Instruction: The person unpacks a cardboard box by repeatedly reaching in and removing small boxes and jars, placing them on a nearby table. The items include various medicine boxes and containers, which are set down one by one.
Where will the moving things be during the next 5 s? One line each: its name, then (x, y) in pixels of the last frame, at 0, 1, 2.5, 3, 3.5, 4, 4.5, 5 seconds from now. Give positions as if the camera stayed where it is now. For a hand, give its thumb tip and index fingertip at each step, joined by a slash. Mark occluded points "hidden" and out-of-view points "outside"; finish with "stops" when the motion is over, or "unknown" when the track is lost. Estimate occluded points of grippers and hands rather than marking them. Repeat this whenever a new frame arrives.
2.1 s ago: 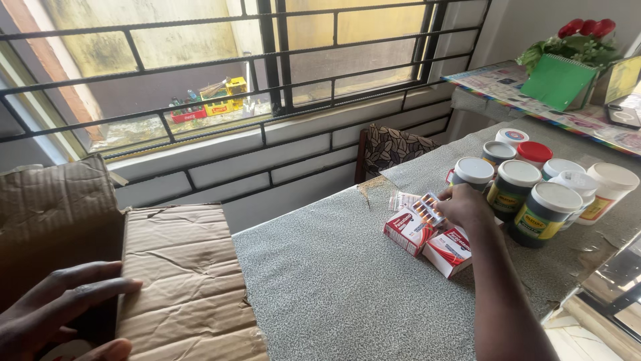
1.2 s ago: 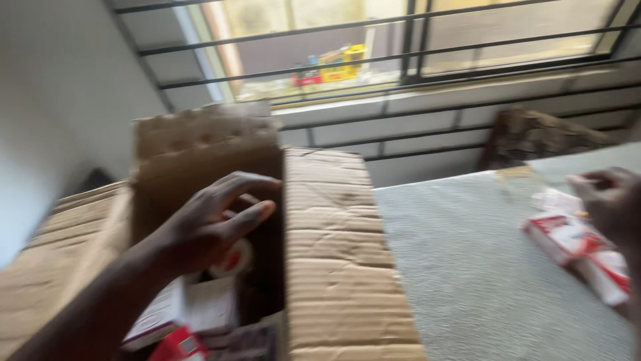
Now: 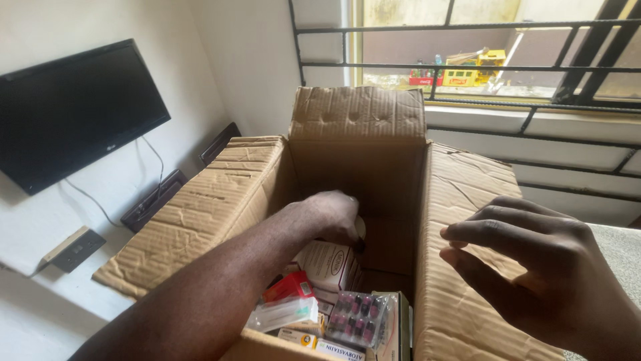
white jar with red label: (356, 231) (365, 206) outside outside outside outside stops
left hand: (360, 251)/(339, 235) (374, 218)/(366, 180) (449, 184)/(443, 121) (434, 208)/(431, 151) (422, 210)/(417, 168) (414, 211)/(407, 180) (404, 191)/(403, 168) (320, 236)/(322, 197)
right hand: (446, 258)/(447, 237) (466, 237)/(471, 218) (555, 187)/(631, 112) outside outside outside (590, 234)/(609, 165) (424, 284)/(408, 248)

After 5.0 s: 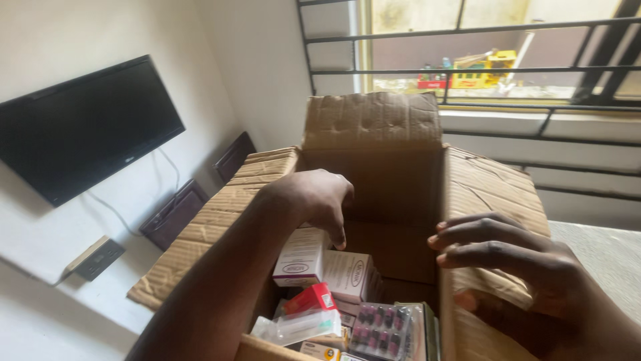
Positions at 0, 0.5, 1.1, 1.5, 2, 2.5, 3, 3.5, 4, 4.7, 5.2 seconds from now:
white and purple Monik box: (301, 257) (301, 260) (308, 249) (361, 196) (449, 187) (477, 175) (487, 180) (569, 153) outside outside outside
left hand: (339, 246)/(339, 207) (328, 253)/(316, 229) (337, 240)/(321, 219) (370, 162)/(356, 160) (419, 138)/(426, 171) (428, 144)/(452, 171) (451, 147)/(459, 171) (455, 205)/(471, 182) (467, 237)/(476, 221) (438, 241)/(456, 221) (457, 217)/(459, 188)
right hand: (452, 298)/(434, 260) (440, 279)/(434, 256) (436, 281)/(430, 257) (447, 271)/(436, 238) (452, 256)/(530, 164) (510, 209)/(543, 169) (480, 241)/(549, 139) (554, 219)/outside outside outside outside

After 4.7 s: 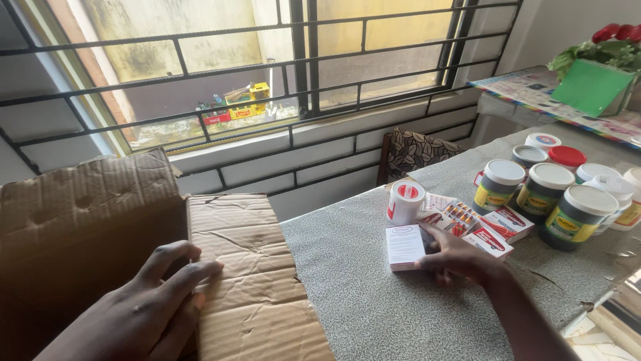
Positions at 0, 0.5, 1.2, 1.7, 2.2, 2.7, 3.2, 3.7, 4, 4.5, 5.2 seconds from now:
white and purple Monik box: (406, 247) (417, 240) hidden hidden hidden hidden (396, 256) stops
green and yellow folic acid jar: hidden hidden hidden hidden (41, 311) (62, 281) (116, 324) (193, 301) (294, 189) (358, 190) (373, 215)
left hand: (197, 300)/(211, 267) (173, 285)/(175, 248) outside outside (59, 328)/(54, 270) (62, 251)/(78, 210) (154, 282)/(144, 212) (156, 256)/(145, 198) (161, 265)/(130, 200) (173, 277)/(141, 213) (179, 279)/(151, 234)
right hand: (418, 264)/(423, 225) (407, 254)/(402, 220) (302, 298)/(274, 273) (301, 296)/(280, 273) (289, 284)/(270, 261) (266, 272)/(248, 248) (225, 350)/(206, 204) (243, 342)/(216, 209) (304, 230)/(317, 145) (355, 206)/(366, 168) (378, 219)/(373, 197)

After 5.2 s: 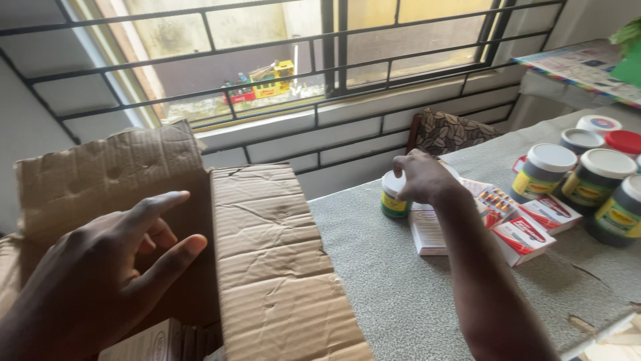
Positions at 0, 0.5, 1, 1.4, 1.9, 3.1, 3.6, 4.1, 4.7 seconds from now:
white and purple Monik box: (143, 344) (143, 344) (143, 344) outside (123, 329) (202, 261) (264, 173) (436, 81) (417, 235)
left hand: (201, 247)/(174, 202) (172, 244)/(155, 204) (150, 327)/(152, 281) outside/(139, 338) outside/(128, 296) (113, 324)/(169, 193) (183, 291)/(198, 191) (206, 298)/(215, 210) (204, 298)/(222, 252)
right hand: (402, 200)/(397, 177) (388, 190)/(381, 170) (260, 286)/(245, 250) (228, 312)/(200, 290) (218, 313)/(199, 295) (255, 258)/(246, 233) (315, 190)/(318, 170) (488, 106)/(499, 101) (447, 238)/(451, 238)

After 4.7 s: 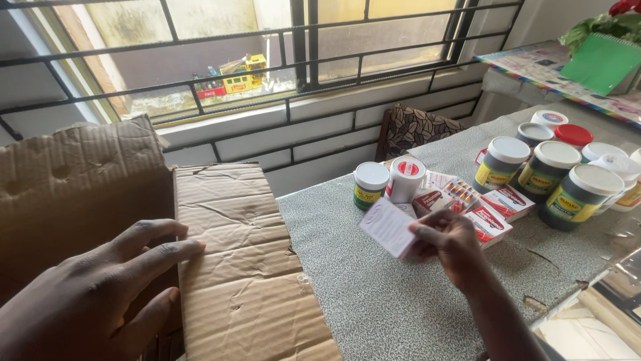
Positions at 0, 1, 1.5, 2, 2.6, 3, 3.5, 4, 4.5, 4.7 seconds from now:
white and purple Monik box: (389, 227) (364, 234) stops
silver blister pack of small tablets: hidden hidden hidden hidden hidden hidden (56, 218) (144, 215) (203, 188) (269, 140)
left hand: (172, 297)/(192, 249) (178, 293)/(185, 242) (90, 323)/(100, 266) (38, 333)/(40, 303) (38, 317)/(37, 298) (33, 353)/(35, 339) (30, 240)/(30, 233) (127, 234)/(112, 239) (137, 236)/(121, 233) (161, 250)/(145, 239)
right hand: (416, 228)/(420, 228) (373, 229)/(383, 232) (243, 248)/(255, 241) (150, 351)/(162, 335) (142, 352)/(157, 337) (140, 354)/(159, 338) (164, 306)/(172, 294) (199, 198)/(186, 209) (239, 183)/(237, 197) (301, 144)/(297, 155)

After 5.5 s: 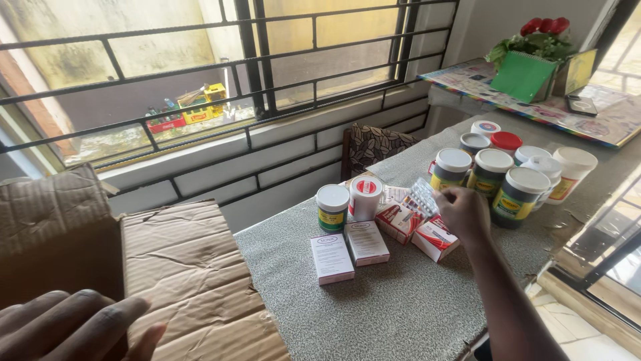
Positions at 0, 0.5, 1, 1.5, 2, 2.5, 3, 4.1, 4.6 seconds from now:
silver blister pack of small tablets: (425, 198) (409, 202) hidden hidden hidden hidden hidden (393, 211) (393, 211)
bagged blister pack of pink and dark capsules: outside outside outside outside outside outside outside (137, 270) (217, 201)
left hand: (155, 322)/(138, 297) (136, 314)/(115, 296) (64, 326)/(58, 308) outside outside outside outside (116, 333)/(116, 324) (132, 335)/(129, 330)
right hand: (433, 193)/(437, 198) (413, 186)/(422, 185) (272, 233)/(269, 221) outside outside outside outside (151, 257)/(137, 261) (236, 206)/(228, 210)

